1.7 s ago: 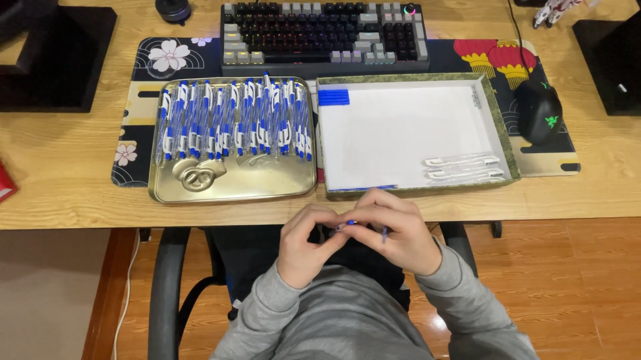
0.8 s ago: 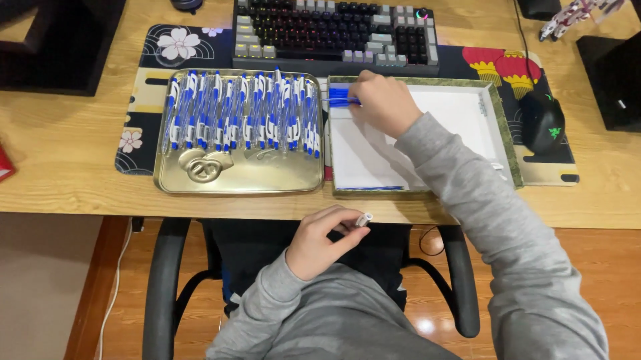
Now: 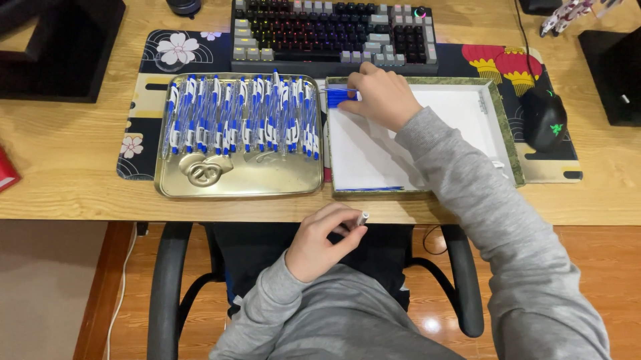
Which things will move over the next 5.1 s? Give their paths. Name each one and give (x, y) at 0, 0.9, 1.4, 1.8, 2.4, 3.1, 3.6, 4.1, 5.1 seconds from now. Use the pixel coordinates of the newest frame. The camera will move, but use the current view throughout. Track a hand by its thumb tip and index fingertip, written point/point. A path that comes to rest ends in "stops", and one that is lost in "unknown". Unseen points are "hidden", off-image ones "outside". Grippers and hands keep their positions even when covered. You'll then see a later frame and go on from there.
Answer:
thin blue ink refill: (343, 91) (395, 155) (492, 95) (433, 166) (505, 60) (489, 77) (500, 66) (483, 76) (485, 132)
clear pen barrel with white clip: (360, 220) (359, 186) (441, 116) (384, 147) (487, 58) (489, 74) (501, 74) (488, 73) (471, 156)
thin blue ink refill: hidden (351, 196) (357, 200) (362, 182) (392, 181) (391, 186) stops
small metal spring: hidden hidden (370, 178) (366, 164) (420, 131) (470, 100) stops
left hand: (363, 230)/(364, 223) (332, 205)/(338, 191) (345, 216)/(352, 200) (337, 200)/(346, 186) (359, 187)/(359, 184) (382, 198)/(378, 175) (377, 199)/(376, 177) stops
right hand: (339, 106)/(353, 91) (367, 192)/(361, 180) (438, 114)/(436, 109) (376, 168)/(370, 158) (480, 72)/(517, 88) (485, 86)/(494, 112) (493, 65)/(501, 99) (485, 83)/(493, 91) (477, 148)/(474, 152)

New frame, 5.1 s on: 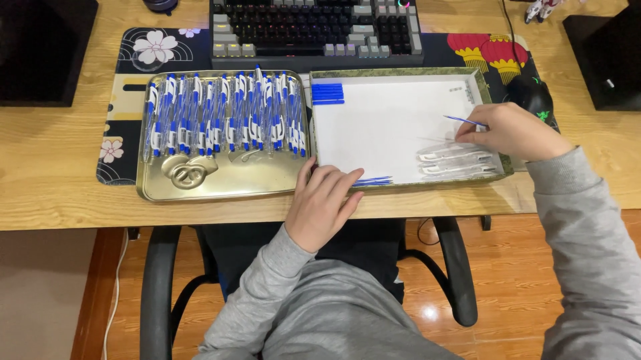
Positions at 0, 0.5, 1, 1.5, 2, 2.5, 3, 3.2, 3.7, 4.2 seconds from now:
thin blue ink refill: (471, 122) (465, 129) (515, 95) (535, 93) stops
clear pen barrel with white clip: (149, 123) (149, 123) (149, 123) (149, 123) (154, 123) (145, 140) (229, 156) (275, 189) (273, 232) (260, 225)
black computer mouse: (532, 100) (532, 100) (532, 100) (542, 102) (544, 107) (538, 105) stops
left hand: (360, 193)/(360, 173) (360, 194)/(360, 174) (274, 166)/(268, 144) (213, 155)/(198, 137) (191, 160)/(175, 146) (154, 184)/(136, 163) (222, 184)/(211, 159) (226, 190)/(231, 169) (212, 198)/(236, 209) (223, 210)/(241, 194)
right hand: (463, 139)/(460, 143) (463, 142)/(462, 142) (508, 101)/(495, 107) (529, 94)/(530, 82) (535, 97)/(532, 85) (532, 97)/(531, 85) stops

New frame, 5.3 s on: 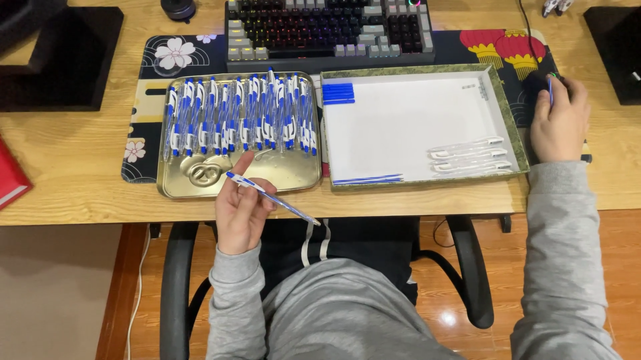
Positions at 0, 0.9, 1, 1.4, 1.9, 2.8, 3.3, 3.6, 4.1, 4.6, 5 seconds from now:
thin blue ink refill: (551, 91) (551, 91) (551, 92) (550, 93) (623, 103) (383, 237) (388, 228) (388, 222) (572, 74) (565, 80) (510, 122)
clear pen barrel with white clip: (272, 198) (272, 202) (272, 202) (273, 204) (290, 218) (332, 216) (332, 225) (333, 223) (325, 216) (326, 220) (339, 222)
blue pen plunger: (230, 175) (228, 180) (228, 180) (229, 180) (254, 186) (292, 214) (307, 231) (313, 223) (305, 204) (310, 208) (348, 216)
left hand: (253, 189)/(249, 155) (251, 189)/(250, 181) (252, 191)/(251, 180) (253, 193)/(251, 183) (277, 204)/(276, 198) (325, 219)/(314, 207) (342, 232)/(328, 215) (345, 228)/(333, 215) (328, 214)/(321, 207) (332, 218)/(325, 209) (352, 229)/(340, 218)
right hand: (544, 94)/(548, 77) (545, 96)/(549, 78) (545, 95)/(549, 78) (545, 96)/(549, 77) (620, 87)/(609, 71) (351, 222)/(336, 221) (351, 225)/(337, 224) (358, 221)/(339, 224) (568, 59)/(559, 54) (547, 73)/(549, 62) (437, 131)/(425, 139)

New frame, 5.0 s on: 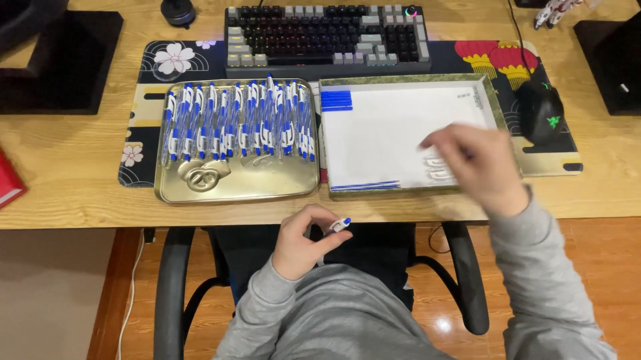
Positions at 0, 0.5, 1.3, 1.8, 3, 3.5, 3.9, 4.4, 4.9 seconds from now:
thin blue ink refill: (504, 130) (397, 213) (344, 127) (335, 130) (531, 78) (533, 77) (490, 116) (400, 197) (426, 173)
clear pen barrel with white clip: (337, 227) (336, 224) (344, 222) (345, 221) (348, 221) (349, 222) (327, 217) (335, 205) (356, 189)
blue pen plunger: (347, 221) (347, 219) (340, 131) (333, 132) (339, 113) stops
thin blue ink refill: hidden hidden hidden hidden hidden hidden hidden (340, 207) (356, 190)
left hand: (349, 235)/(337, 223) (347, 231)/(338, 218) (346, 224)/(347, 224) (347, 224)/(346, 223) (350, 226)/(349, 221) (350, 226)/(350, 222) (326, 217)/(332, 214) (308, 200)/(303, 189) (316, 204)/(323, 194)
right hand: (433, 138)/(422, 146) (354, 213)/(339, 215) (357, 131)/(354, 123) (345, 136)/(346, 130) (530, 76)/(535, 93) (527, 75)/(536, 98) (461, 122)/(451, 127) (372, 207)/(365, 202) (372, 193)/(364, 181)

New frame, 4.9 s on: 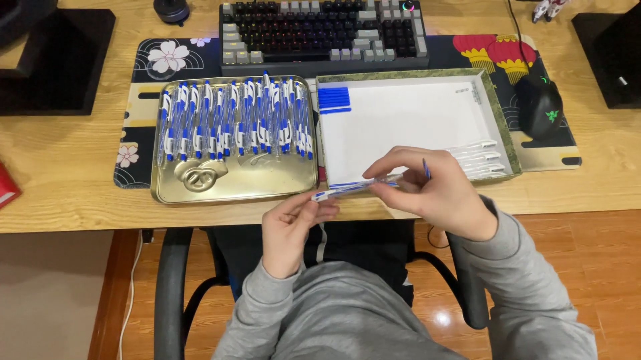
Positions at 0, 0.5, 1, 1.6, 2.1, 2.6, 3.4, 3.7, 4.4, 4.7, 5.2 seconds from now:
thin blue ink refill: (427, 170) (558, 92) (464, 120) (492, 69) (489, 75) (491, 89) (527, 77) (462, 111) (460, 120) (473, 111) (546, 80)
clear pen barrel with white clip: (356, 187) (493, 93) (445, 165) (483, 77) (475, 71) (458, 83) (501, 98) (452, 121) (461, 141) stops
thin blue ink refill: (356, 187) (351, 173) (370, 160) (370, 175) stops
small metal spring: hidden (374, 152) (401, 134) hidden hidden hidden (473, 96) stops
left hand: (315, 202)/(323, 191) (323, 203)/(328, 194) (337, 195)/(336, 184) (367, 187)/(361, 170) (373, 202)/(371, 174) (361, 210)/(354, 182) (360, 211)/(347, 176) (360, 213)/(346, 176) (360, 210)/(346, 175) (355, 208)/(345, 175) (352, 207)/(345, 175)
right hand: (372, 190)/(364, 178) (501, 70)/(488, 81) (408, 127)/(403, 125) (473, 95)/(511, 94) (481, 92)/(498, 98) (473, 99)/(454, 76) (489, 110)/(497, 106) (449, 135)/(445, 125) (443, 143)/(442, 141) (454, 118)/(443, 117) (535, 71)/(524, 89)

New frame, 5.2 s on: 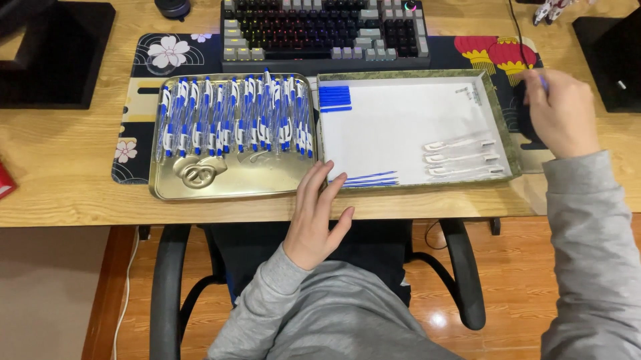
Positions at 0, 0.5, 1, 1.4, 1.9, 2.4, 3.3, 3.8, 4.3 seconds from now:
thin blue ink refill: (544, 83) (537, 92) (614, 98) (585, 150) (564, 167) (469, 202) (523, 153) (548, 95) (550, 154)
blue and white click pen: (239, 117) (239, 117) (239, 117) (242, 115) (246, 106) (359, 201) (337, 221) (318, 215) (346, 217)
black computer mouse: (536, 110) (538, 107) (544, 109) (544, 109) (544, 109) (544, 109) (544, 109) (542, 111) (550, 107)
left hand: (351, 207)/(344, 175) (349, 210)/(343, 177) (260, 158)/(252, 146) (244, 142)/(236, 137) (229, 132)/(226, 131) (296, 218)/(293, 216) (337, 229)/(338, 215) (317, 209)/(321, 204) (332, 213)/(332, 208)
right hand: (533, 73)/(522, 91) (525, 90)/(530, 80) (621, 68)/(583, 58) (625, 123)/(559, 107) (604, 141)/(539, 125) (424, 195)/(416, 158) (502, 140)/(464, 136) (544, 90)/(545, 81) (590, 149)/(522, 129)

